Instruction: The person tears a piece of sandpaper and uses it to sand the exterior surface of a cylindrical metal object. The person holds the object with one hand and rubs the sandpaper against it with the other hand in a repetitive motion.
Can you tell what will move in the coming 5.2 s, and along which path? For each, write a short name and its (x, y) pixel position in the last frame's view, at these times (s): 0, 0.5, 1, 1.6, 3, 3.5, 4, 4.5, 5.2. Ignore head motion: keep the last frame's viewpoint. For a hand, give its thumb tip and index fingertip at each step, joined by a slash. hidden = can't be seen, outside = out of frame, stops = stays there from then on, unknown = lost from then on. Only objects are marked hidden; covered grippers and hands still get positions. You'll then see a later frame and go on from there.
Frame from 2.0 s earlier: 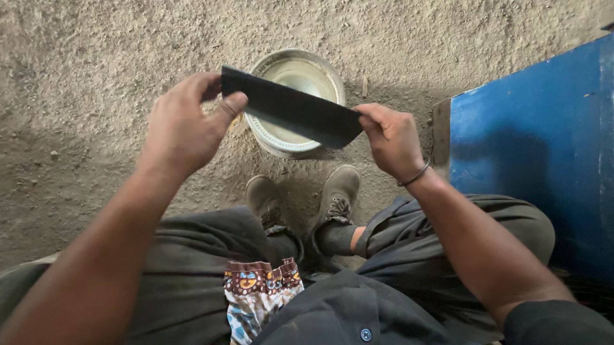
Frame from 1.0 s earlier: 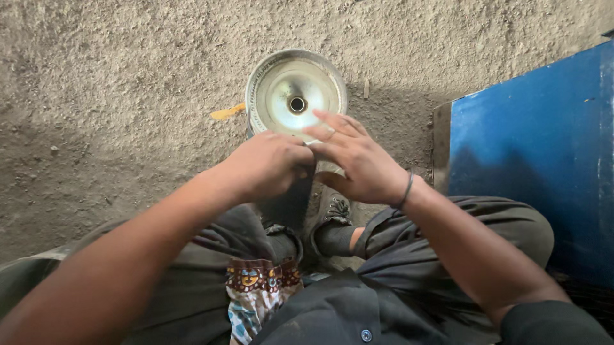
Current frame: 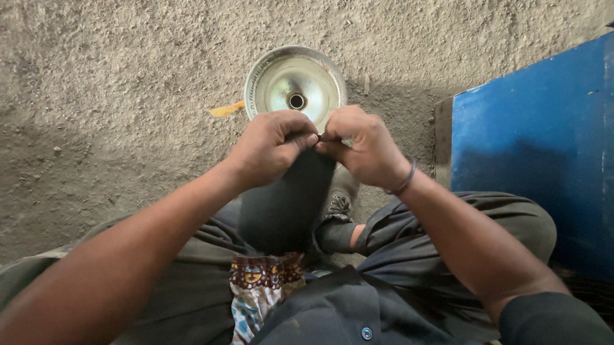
dark gray sandpaper sheet: (286, 201) (322, 176) (301, 199) (304, 201) (306, 151) (303, 149) (305, 148) (272, 113) (222, 94)
left hand: (313, 138)/(313, 136) (306, 119)/(296, 117) (298, 108)/(287, 115) (295, 103)/(287, 111) (258, 63)/(240, 98) (260, 67)/(234, 90) (253, 64)/(231, 97) (221, 46)/(210, 80) (122, 19)/(133, 36)
right hand: (319, 149)/(332, 144) (342, 122)/(324, 120) (337, 125)/(327, 123) (340, 121)/(329, 115) (370, 87)/(362, 84) (361, 111)/(350, 111) (360, 107)/(352, 100) (421, 71)/(411, 66) (425, 70)/(418, 74)

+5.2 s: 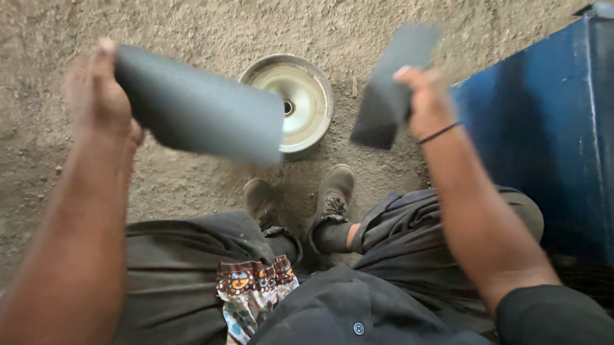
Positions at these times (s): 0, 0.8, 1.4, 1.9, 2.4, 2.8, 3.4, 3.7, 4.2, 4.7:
dark gray sandpaper sheet: (201, 107) (321, 154) (308, 108) outside outside (613, 58) (600, 53) stops
narrow sandpaper strip: (391, 88) (309, 96) (259, 169) (243, 109) (259, 118) (266, 119) (285, 130) (279, 165) (288, 187) (301, 180)
left hand: (103, 44)/(116, 59) (262, 128)/(275, 135) (240, 95)/(249, 110) (231, 90)/(240, 105) (251, 108)/(253, 117) (254, 126)/(261, 120) (266, 139)/(277, 124) (274, 145)/(282, 124) (286, 170)/(270, 157) (297, 176)/(305, 176)
right hand: (400, 71)/(395, 75) (310, 156)/(303, 155) (377, 78)/(340, 84) outside outside (609, 75)/(610, 48) (372, 91)/(368, 87) (279, 190)/(280, 138) (294, 176)/(286, 170) (309, 162)/(295, 161)

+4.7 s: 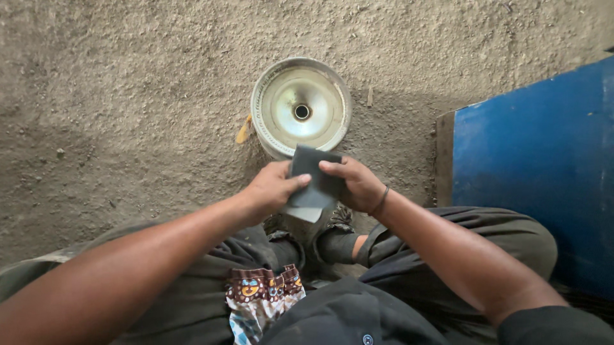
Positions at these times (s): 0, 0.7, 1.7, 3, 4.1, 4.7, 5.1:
narrow sandpaper strip: (313, 182) (342, 143) (343, 148) (408, 111) (337, 109) (317, 92) (318, 96)
cylindrical metal drum: (301, 109) (301, 109) (301, 109) (347, 112) (331, 112) (326, 112) (331, 113)
yellow tag: (243, 131) (243, 131) (151, 44) hidden hidden hidden hidden
left hand: (309, 178)/(316, 178) (222, 112)/(213, 113) (162, 77)/(152, 65) (353, 112)/(345, 93) (290, 96)/(302, 107) (294, 90)/(306, 96) (302, 94)/(310, 103)
right hand: (324, 165)/(308, 163) (338, 142)/(333, 137) (342, 146)/(335, 144) (395, 118)/(404, 114) (349, 115)/(347, 98) (306, 110)/(317, 83) (316, 112)/(318, 84)

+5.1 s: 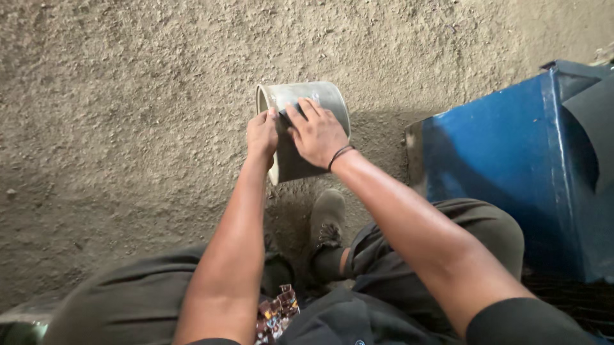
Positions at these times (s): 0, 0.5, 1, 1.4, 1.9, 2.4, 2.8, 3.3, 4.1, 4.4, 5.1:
narrow sandpaper strip: (290, 115) (289, 102) (278, 106) (281, 109) (295, 121) (295, 131) (297, 128) (298, 139) (298, 149) (294, 152) (298, 158)
cylindrical metal drum: (304, 130) (312, 125) (306, 134) (302, 132) (306, 132) (311, 124) (308, 117) stops
left hand: (271, 110)/(280, 118) (268, 110)/(278, 121) (261, 118)/(271, 122) (270, 120)/(274, 132) (281, 121)/(270, 98) (283, 111)/(288, 118) (275, 112)/(282, 122) (297, 128)/(287, 133) (296, 130)/(292, 131) (291, 122)/(287, 127) (283, 122)/(284, 133)
right hand: (289, 131)/(289, 103) (286, 111)/(285, 92) (274, 104)/(275, 89) (278, 119)/(275, 89) (301, 149)/(298, 99) (293, 158)/(302, 106) (318, 107)/(308, 116) (308, 122)/(302, 126) (314, 119)/(307, 127) (309, 124)/(302, 129) (301, 132)/(309, 124)

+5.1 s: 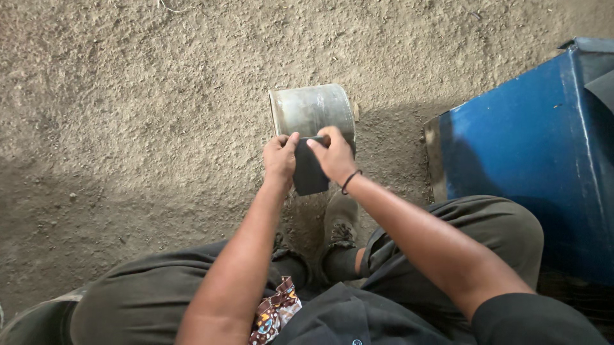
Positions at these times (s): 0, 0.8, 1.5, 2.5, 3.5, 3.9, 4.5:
narrow sandpaper strip: (310, 167) (299, 145) hidden hidden hidden (306, 147) hidden
cylindrical metal drum: (313, 127) (313, 138) stops
left hand: (296, 134)/(297, 144) (270, 128)/(280, 135) (281, 136)/(295, 145) (279, 137)/(293, 148) (282, 143)/(292, 150) (277, 137)/(290, 138) (277, 140)/(289, 142)
right hand: (310, 142)/(319, 134) (293, 152)/(293, 126) (283, 130)/(280, 113) (280, 112)/(276, 104) (282, 116)/(282, 115) (295, 163)/(287, 148) (294, 159)/(285, 142)

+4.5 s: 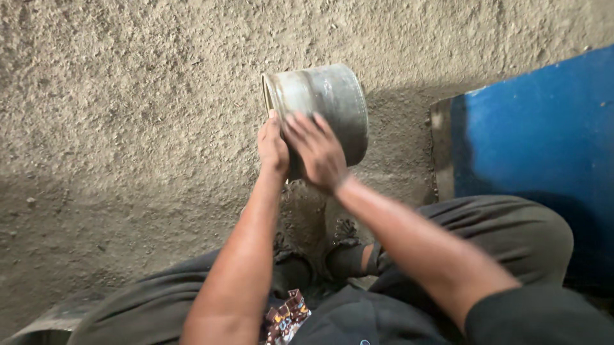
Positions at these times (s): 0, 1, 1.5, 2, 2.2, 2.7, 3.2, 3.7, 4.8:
left hand: (272, 118)/(285, 119) (270, 116)/(285, 117) (276, 123)/(289, 130) (274, 119)/(285, 132) (270, 118)/(284, 128) (271, 121)/(286, 125) (273, 117)/(286, 129) (274, 117)/(286, 128) (273, 113)/(288, 121)
right hand: (298, 145)/(286, 125) (297, 146)/(290, 124) (288, 115)/(280, 102) (281, 92)/(275, 85) (302, 157)/(293, 135) (299, 140)/(286, 122) (287, 110)/(280, 96) (279, 98)/(275, 86) (285, 93)/(280, 88)

